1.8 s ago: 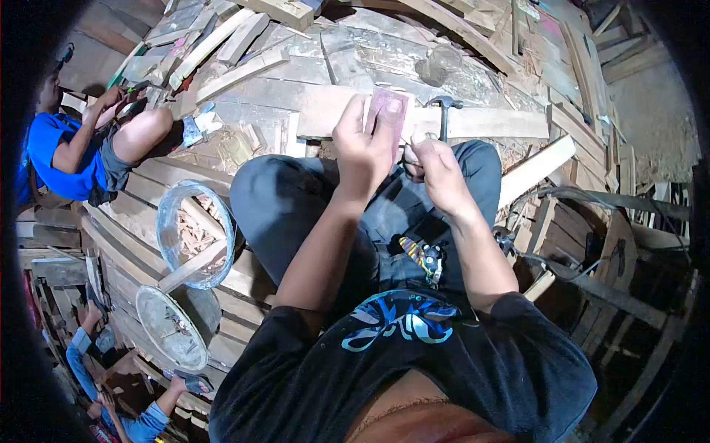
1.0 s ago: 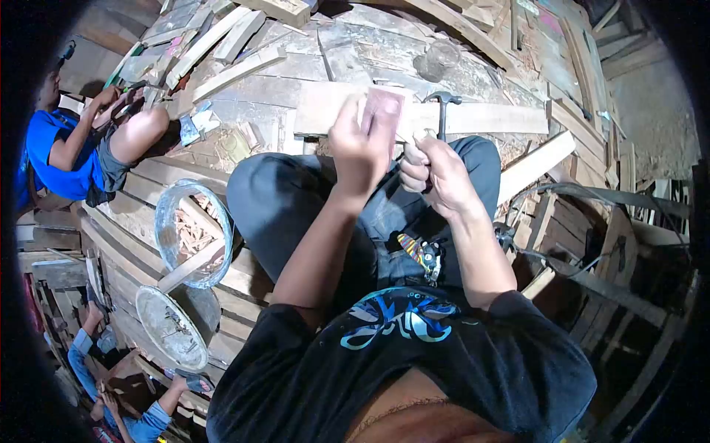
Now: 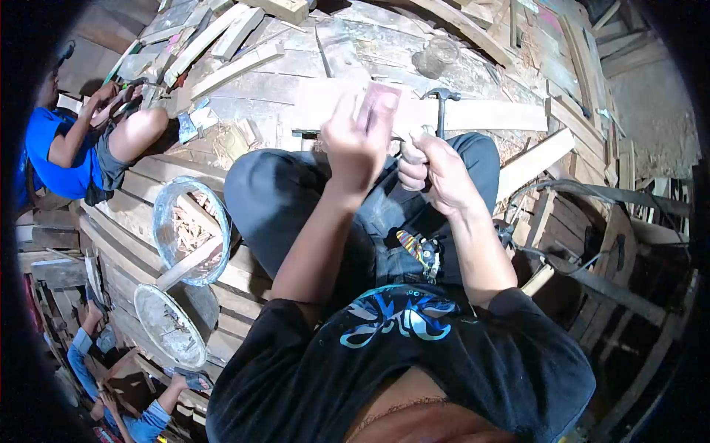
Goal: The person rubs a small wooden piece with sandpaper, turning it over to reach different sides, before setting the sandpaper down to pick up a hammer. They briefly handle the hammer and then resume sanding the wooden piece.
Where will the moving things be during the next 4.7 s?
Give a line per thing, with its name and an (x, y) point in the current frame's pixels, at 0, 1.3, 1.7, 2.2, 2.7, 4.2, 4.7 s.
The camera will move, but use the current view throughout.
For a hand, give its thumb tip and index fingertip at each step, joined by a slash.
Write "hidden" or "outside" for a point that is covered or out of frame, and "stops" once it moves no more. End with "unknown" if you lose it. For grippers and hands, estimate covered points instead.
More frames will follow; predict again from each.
reddish folded sandpaper: (379, 106) (353, 107) (395, 127) (388, 115) (379, 103) (389, 110) (392, 111)
small wooden peg: (406, 141) (428, 139) (429, 124) (416, 121) (397, 130) hidden (406, 153)
left hand: (393, 98)/(383, 102) (356, 87)/(360, 87) (411, 120)/(409, 105) (401, 106)/(398, 99) (388, 97)/(381, 95) (402, 106)/(388, 104) (403, 106)/(394, 105)
right hand: (416, 130)/(422, 161) (435, 128)/(446, 159) (420, 129)/(420, 119) (419, 133)/(417, 122) (397, 140)/(393, 149) (409, 147)/(401, 158) (411, 148)/(405, 167)

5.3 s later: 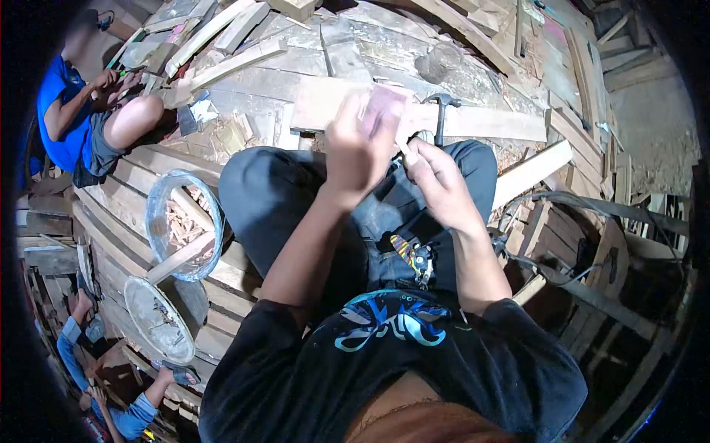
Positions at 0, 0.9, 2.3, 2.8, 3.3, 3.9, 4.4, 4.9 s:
reddish folded sandpaper: (384, 111) (392, 109) (396, 115) (388, 109) (379, 105) (402, 123) (400, 120) (413, 128)
small wooden peg: (405, 148) (408, 148) (412, 150) (406, 149) (403, 146) (416, 152) (412, 151) (426, 158)
left hand: (397, 107)/(386, 101) (408, 112)/(390, 109) (406, 109)/(396, 109) (397, 105)/(388, 102) (391, 101)/(384, 103) (412, 115)/(401, 110) (405, 117)/(395, 116) (420, 119)/(410, 116)
right hand: (407, 157)/(404, 166) (410, 159)/(412, 166) (415, 158)/(413, 159) (413, 163)/(410, 164) (409, 162)/(409, 164) (416, 158)/(408, 154) (418, 159)/(408, 165) (431, 167)/(423, 172)

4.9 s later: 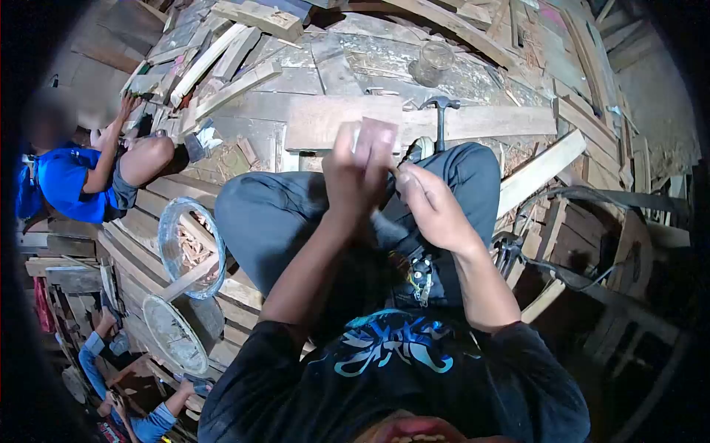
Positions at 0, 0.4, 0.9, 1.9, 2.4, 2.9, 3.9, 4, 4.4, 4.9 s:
reddish folded sandpaper: (376, 141) (406, 154) (420, 194) (402, 235) (378, 216) (371, 183) (332, 166) (342, 168) (332, 165) (342, 160)
small wooden peg: (395, 171) (409, 189) (426, 214) (431, 273) (410, 263) (394, 206) (370, 162) (373, 165) (358, 181) (360, 187)
left hand: (380, 130)/(372, 129) (415, 152)/(403, 147) (431, 183)/(415, 171) (423, 230)/(406, 222) (397, 208)/(380, 201) (382, 185)/(380, 177) (333, 164)/(339, 165) (350, 159)/(346, 156) (342, 160)/(335, 155) (349, 155)/(345, 161)
right hand: (400, 180)/(395, 186) (425, 179)/(419, 187) (434, 221)/(416, 221) (445, 281)/(443, 298) (433, 270)/(435, 289) (408, 209)/(407, 233) (370, 172)/(370, 165) (365, 180)/(360, 176) (365, 188)/(360, 180) (369, 187)/(369, 190)

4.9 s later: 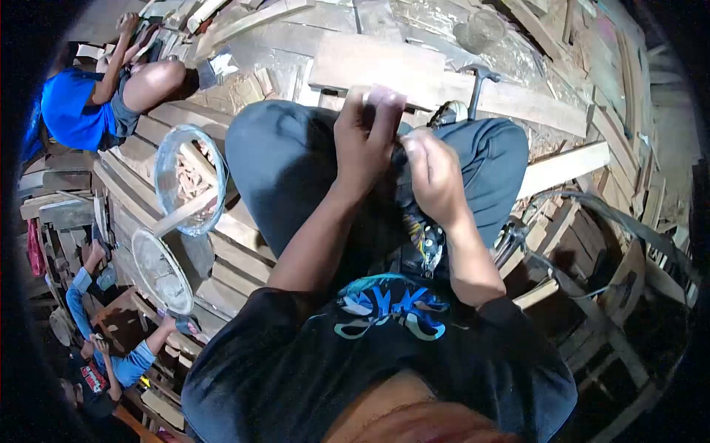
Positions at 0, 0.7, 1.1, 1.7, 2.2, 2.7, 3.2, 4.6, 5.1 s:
reddish folded sandpaper: (384, 105) (377, 100) (387, 123) (378, 111) (391, 119) (391, 123) (391, 121) (353, 104) (384, 124)
left hand: (393, 102)/(386, 106) (386, 99)/(381, 100) (397, 114)/(393, 112) (389, 103)/(385, 104) (398, 109)/(394, 111) (402, 116)/(397, 114) (400, 116)/(397, 120) (349, 80)/(357, 87) (400, 122)/(393, 109)
right hand: (410, 142)/(408, 144) (403, 149)/(403, 154) (406, 150)/(406, 155) (409, 143)/(407, 149) (413, 139)/(411, 147) (409, 144)/(408, 154) (412, 141)/(409, 151) (425, 136)/(413, 162) (422, 135)/(402, 160)

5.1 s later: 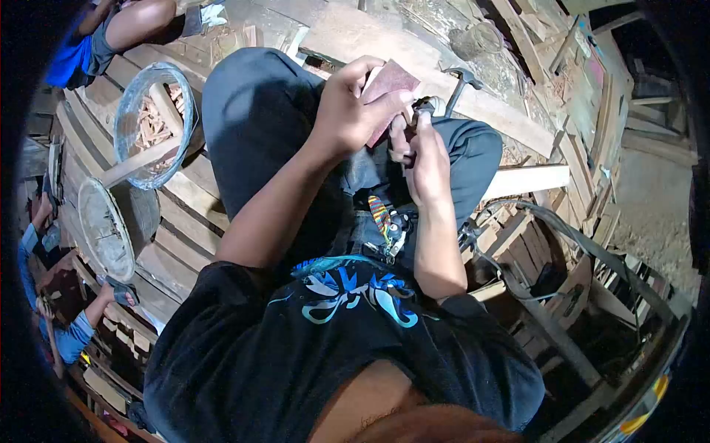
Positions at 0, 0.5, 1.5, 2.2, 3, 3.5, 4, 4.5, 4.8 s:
reddish folded sandpaper: (389, 93) (355, 70) (387, 76) (383, 86) (389, 85) (393, 85) (396, 82) (397, 89) (405, 103)
small wooden peg: (408, 114) (402, 101) (399, 114) (394, 121) (401, 122) (404, 122) stops
left hand: (407, 95)/(402, 82) (370, 65)/(369, 60) (401, 77)/(387, 64) (399, 89)/(390, 75) (404, 81)/(400, 70) (399, 84)/(393, 77) (404, 85)/(397, 75) (411, 91)/(406, 78) (412, 103)/(407, 89)
right hand: (422, 112)/(395, 133) (415, 113)/(400, 139) (406, 121)/(399, 119) (404, 127)/(398, 145) (404, 130)/(393, 135) (408, 130)/(398, 132) (408, 131)/(400, 137) (408, 135)/(400, 143) (410, 134)/(399, 134)

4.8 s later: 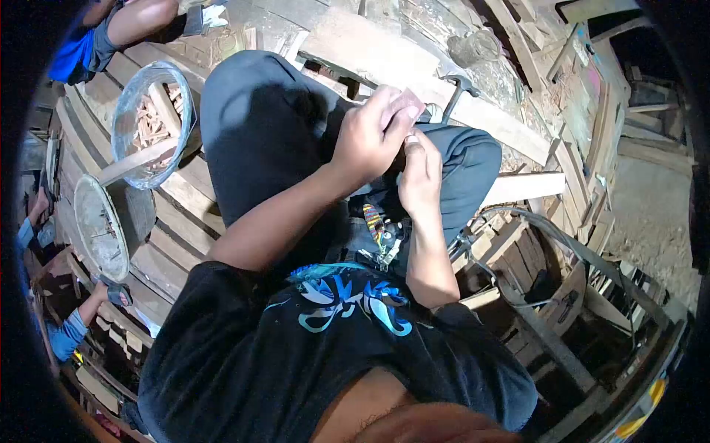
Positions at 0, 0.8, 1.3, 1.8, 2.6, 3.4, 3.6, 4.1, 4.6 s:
reddish folded sandpaper: (403, 110) (399, 102) (395, 101) (394, 96) (400, 100) (408, 111) (400, 98) stops
left hand: (409, 110)/(405, 95) (402, 100)/(399, 89) (410, 93)/(406, 86) (411, 92)/(406, 80) (408, 104)/(406, 96) (411, 113)/(405, 103) (408, 104)/(405, 96) (411, 101)/(406, 94) (406, 99)/(400, 90)

